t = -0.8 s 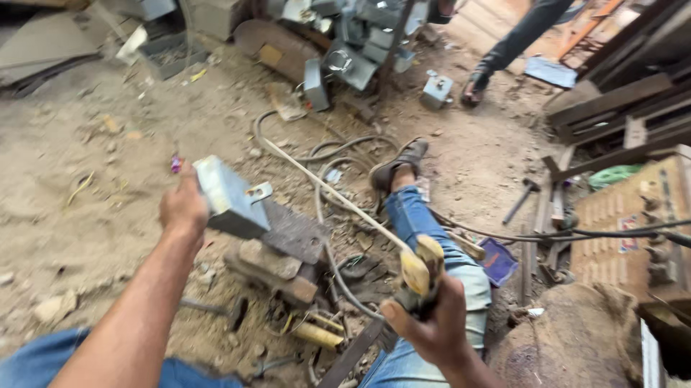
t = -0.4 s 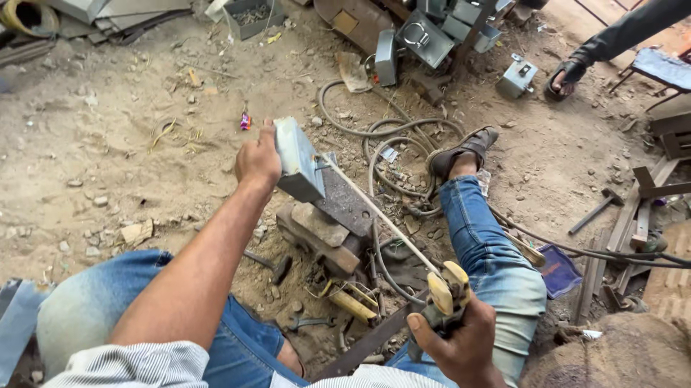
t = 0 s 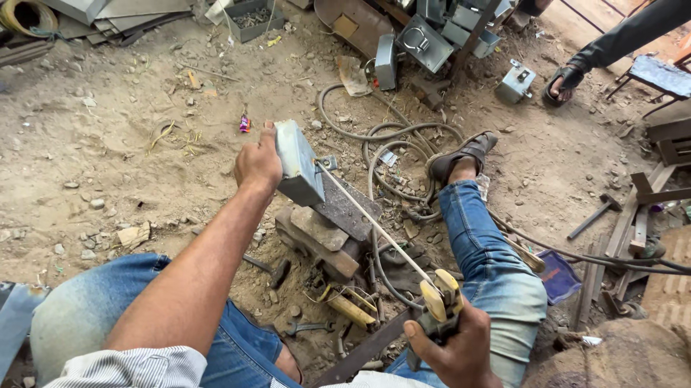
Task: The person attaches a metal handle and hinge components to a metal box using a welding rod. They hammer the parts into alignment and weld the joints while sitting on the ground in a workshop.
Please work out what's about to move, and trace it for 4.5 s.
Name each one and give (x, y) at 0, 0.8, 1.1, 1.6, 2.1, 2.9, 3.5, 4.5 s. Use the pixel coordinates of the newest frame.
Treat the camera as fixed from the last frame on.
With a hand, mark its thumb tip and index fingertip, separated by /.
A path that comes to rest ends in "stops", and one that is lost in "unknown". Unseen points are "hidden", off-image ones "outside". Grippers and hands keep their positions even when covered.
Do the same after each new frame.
yellow and black electrode holder with welding rod: (437, 305) (451, 289) (561, 235) (557, 233) (562, 237) (518, 255) (455, 283) (428, 312)
right hand: (411, 325)/(426, 305) (422, 303)/(437, 281) (512, 253)/(514, 216) (524, 248)/(514, 214) (534, 269)/(507, 223) (497, 252)/(492, 253) (424, 295)/(439, 285) (402, 328)/(415, 301)

